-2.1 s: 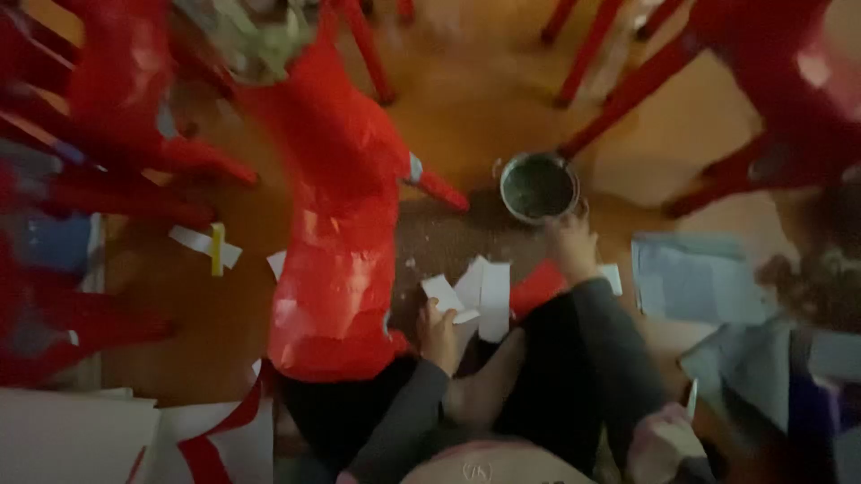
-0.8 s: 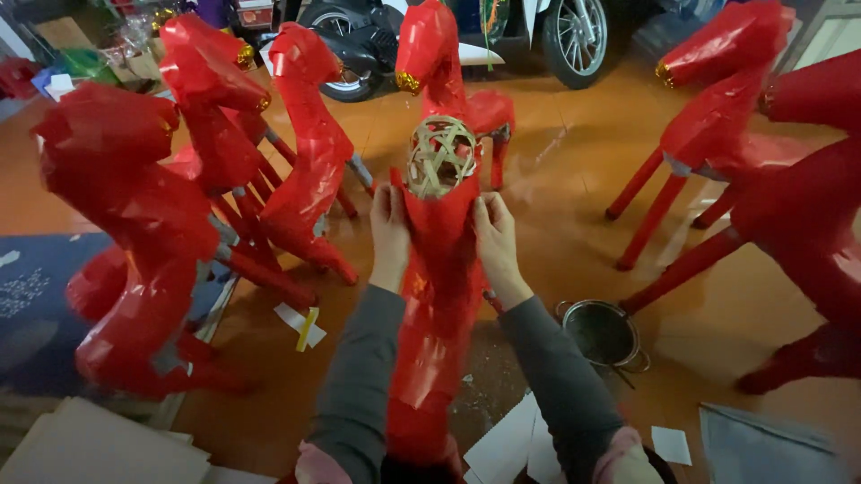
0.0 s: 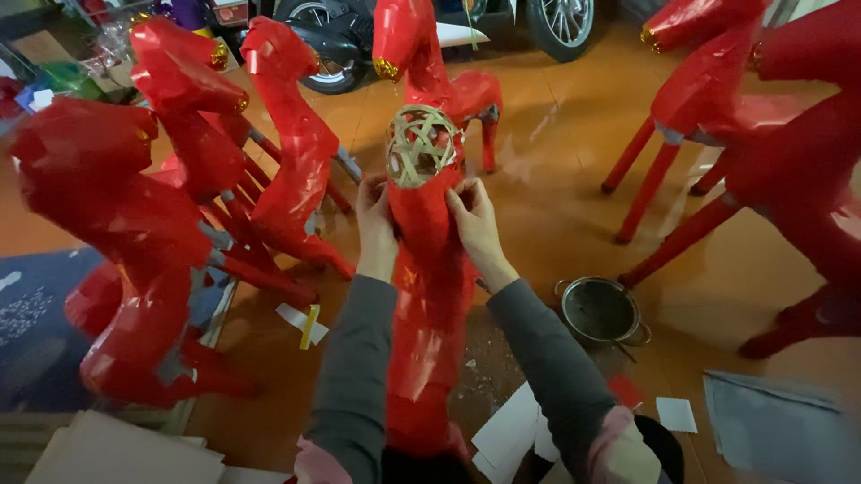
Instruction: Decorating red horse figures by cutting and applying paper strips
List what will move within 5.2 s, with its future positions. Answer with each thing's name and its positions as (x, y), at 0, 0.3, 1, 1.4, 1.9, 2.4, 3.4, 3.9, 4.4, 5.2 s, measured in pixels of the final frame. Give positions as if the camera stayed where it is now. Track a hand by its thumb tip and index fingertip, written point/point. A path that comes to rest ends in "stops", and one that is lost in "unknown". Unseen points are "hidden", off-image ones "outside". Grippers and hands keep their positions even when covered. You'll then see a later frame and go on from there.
red paper strip with white back: (507, 426) (507, 426) (507, 426) (507, 426) (536, 412) (518, 394) (495, 407) (503, 408) stops
thin glue brush: (623, 350) (623, 350) (623, 350) (623, 350) (624, 339) (599, 360) (520, 433) (561, 477) (499, 386) (523, 386)
left hand: (394, 179)/(390, 175) (374, 194)/(380, 180) (400, 311)/(384, 302) (505, 447)/(488, 430) (516, 447)/(503, 435) (513, 437)/(508, 437) (502, 436)/(500, 436) (504, 436)/(504, 437) (502, 431)/(501, 433) (505, 438)/(498, 436)
right hand: (447, 191)/(451, 192) (468, 204)/(466, 184) (532, 319)/(526, 306) (571, 457)/(559, 447) (629, 357)/(625, 356) (611, 379)/(607, 378) (568, 461)/(558, 460) outside (524, 417)/(512, 396) (550, 426)/(534, 399)

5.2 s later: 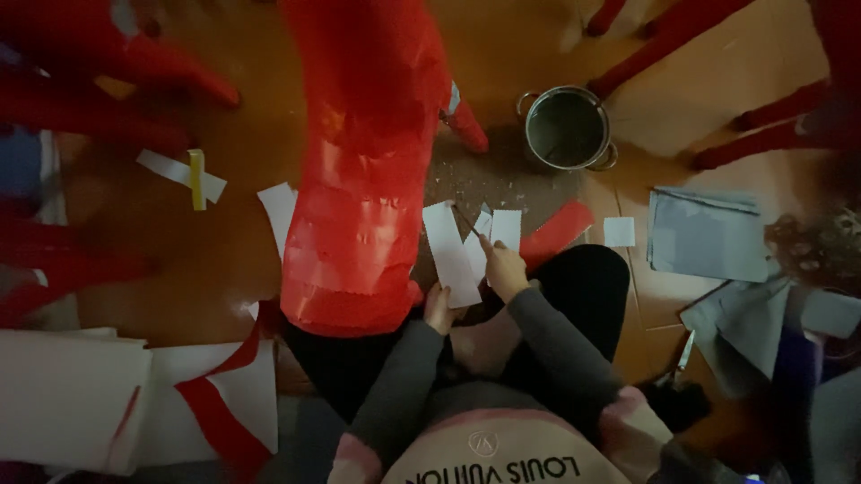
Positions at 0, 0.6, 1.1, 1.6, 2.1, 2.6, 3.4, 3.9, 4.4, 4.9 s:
red paper horse with exposed woven bamboo head: (370, 141) (370, 141) (370, 141) (370, 141) (370, 141) (370, 141) (338, 146) (334, 140) (338, 143) (336, 132)
red paper strip with white back: (451, 253) (431, 229) (390, 161) outside outside outside outside outside outside outside
thin glue brush: (471, 227) (559, 159) hidden hidden hidden hidden (597, 208) stops
left hand: (451, 279)/(442, 274) (457, 268)/(458, 265) (328, 194)/(318, 182) outside outside outside outside outside outside outside
right hand: (497, 260)/(481, 235) (555, 182)/(556, 156) (475, 158)/(473, 152) outside outside outside outside outside outside outside

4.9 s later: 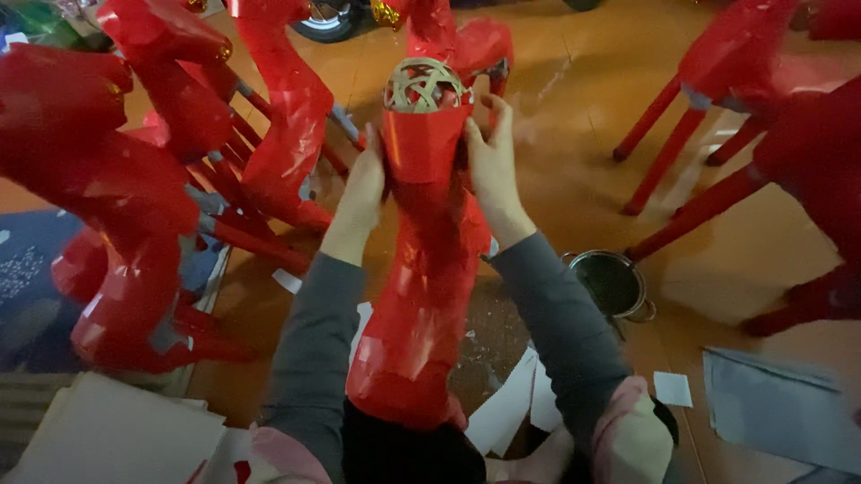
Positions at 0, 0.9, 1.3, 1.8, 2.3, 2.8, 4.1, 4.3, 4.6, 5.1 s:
left hand: (376, 105)/(388, 132) (376, 114)/(391, 134) (368, 124)/(392, 134) (375, 126)/(387, 133) (375, 123)/(389, 129) (367, 131)/(389, 129) (371, 122)/(391, 139) (376, 114)/(390, 134) (359, 135)/(404, 131) (501, 331)/(495, 314)
right hand: (471, 120)/(487, 95) (464, 166)/(463, 156) (451, 170)/(451, 169) (454, 171)/(456, 171) (470, 187)/(459, 163) (461, 163)/(465, 153) (469, 124)/(483, 104) (470, 111)/(490, 92) (477, 110)/(479, 98) (514, 350)/(510, 357)

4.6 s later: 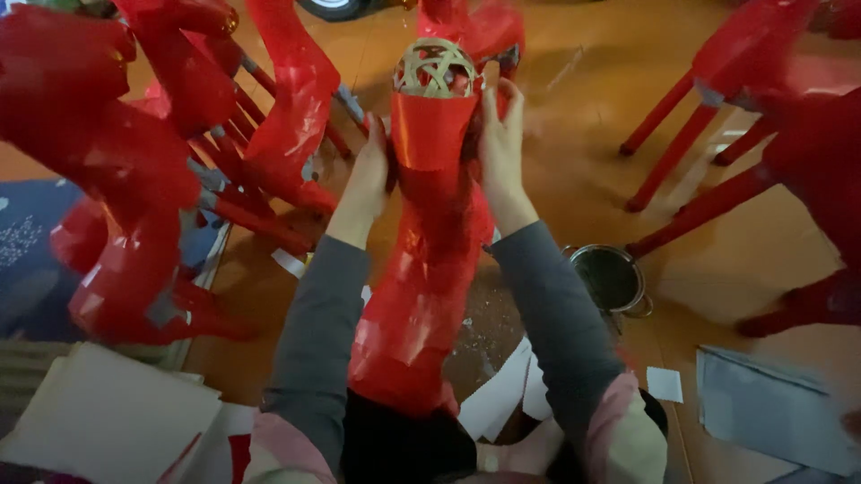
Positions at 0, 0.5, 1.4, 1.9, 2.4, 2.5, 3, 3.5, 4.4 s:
red paper strip with white back: (495, 391) (495, 391) (520, 365) (497, 355) (502, 361) (497, 358) (485, 341) stops
thin glue brush: (615, 323) (615, 323) (613, 297) (584, 321) (496, 333) (499, 335) (510, 394) (495, 324) (491, 324)
left hand: (368, 113)/(413, 113) (503, 320)/(498, 303) (502, 367)/(504, 379) (507, 377)/(490, 363) (509, 374)/(495, 375) (499, 367)/(491, 376) (480, 347)/(474, 359) (486, 363)/(483, 372) (487, 355)/(484, 364)
right hand: (489, 93)/(492, 81) (514, 340)/(509, 347) (615, 306)/(612, 305) (598, 338)/(590, 334) (529, 360)/(510, 339) (530, 370)/(515, 347) (551, 443)/(549, 442) (521, 355)/(507, 336) (509, 360)/(497, 338)

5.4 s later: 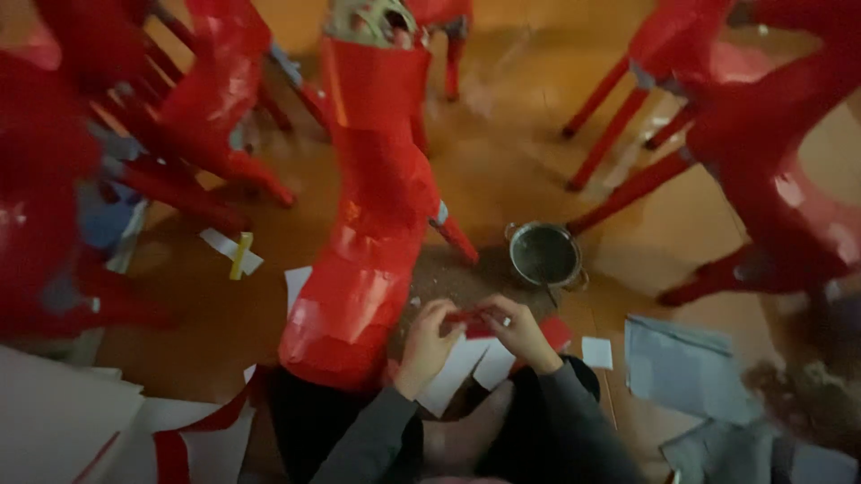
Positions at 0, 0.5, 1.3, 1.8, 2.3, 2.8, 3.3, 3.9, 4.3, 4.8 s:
red paper horse with exposed woven bamboo head: (377, 222) (377, 222) (377, 222) (377, 222) (389, 227) (383, 223) (397, 200) (390, 214) (404, 217) (424, 157)
red paper strip with white back: (471, 320) (423, 193) (386, 50) (398, 55) (390, 59) (386, 66) (409, 51) (415, 48) (415, 48) hidden
left hand: (470, 328)/(457, 306) (321, 204)/(319, 197) (292, 36)/(300, 47) (296, 17)/(322, 60) (329, 33)/(332, 67) (328, 54)/(335, 43) (350, 72)/(361, 41) (300, 133)/(307, 122) (350, 405)/(355, 392) (362, 314)/(335, 292)
right hand: (477, 320)/(474, 305) (504, 218)/(512, 227) (470, 77)/(451, 87) (465, 74)/(447, 99) (451, 75)/(437, 90) (436, 82)/(429, 100) (431, 92)/(418, 85) (468, 139)/(463, 132) (469, 222)/(461, 211) (476, 214)/(484, 197)

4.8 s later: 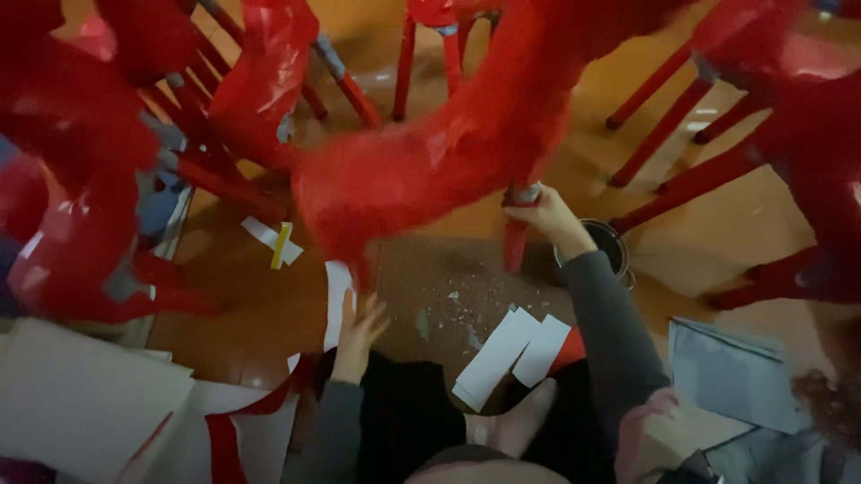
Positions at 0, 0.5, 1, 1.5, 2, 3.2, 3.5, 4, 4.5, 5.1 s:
red paper horse with exposed woven bamboo head: (451, 155) (461, 153) (468, 184) (481, 182) (470, 177) stops
red paper strip with white back: (494, 358) (494, 358) (494, 358) (494, 358) (494, 358) (459, 352) (459, 358) (458, 361) (452, 340) (449, 341)
thin glue brush: hidden (591, 309) (591, 309) (591, 309) (591, 309) (554, 277) (529, 256) (538, 258) (587, 285) (551, 314)
left hand: (384, 312)/(357, 289) (429, 282)/(430, 274) (432, 302)/(413, 278) (432, 296)/(419, 281) (467, 376)/(453, 363) (444, 379)/(438, 372) (442, 380)/(442, 374) (445, 379)/(443, 374) (445, 366)/(430, 361) (449, 368)/(443, 369)
right hand: (501, 214)/(511, 195) (434, 264)/(451, 237) (501, 293)/(519, 260) (504, 290)/(523, 260) (525, 336)/(525, 323) (566, 334)/(559, 311) (546, 315)/(544, 291) (550, 312)/(551, 286) (596, 304)/(595, 296) (554, 341)/(553, 330)

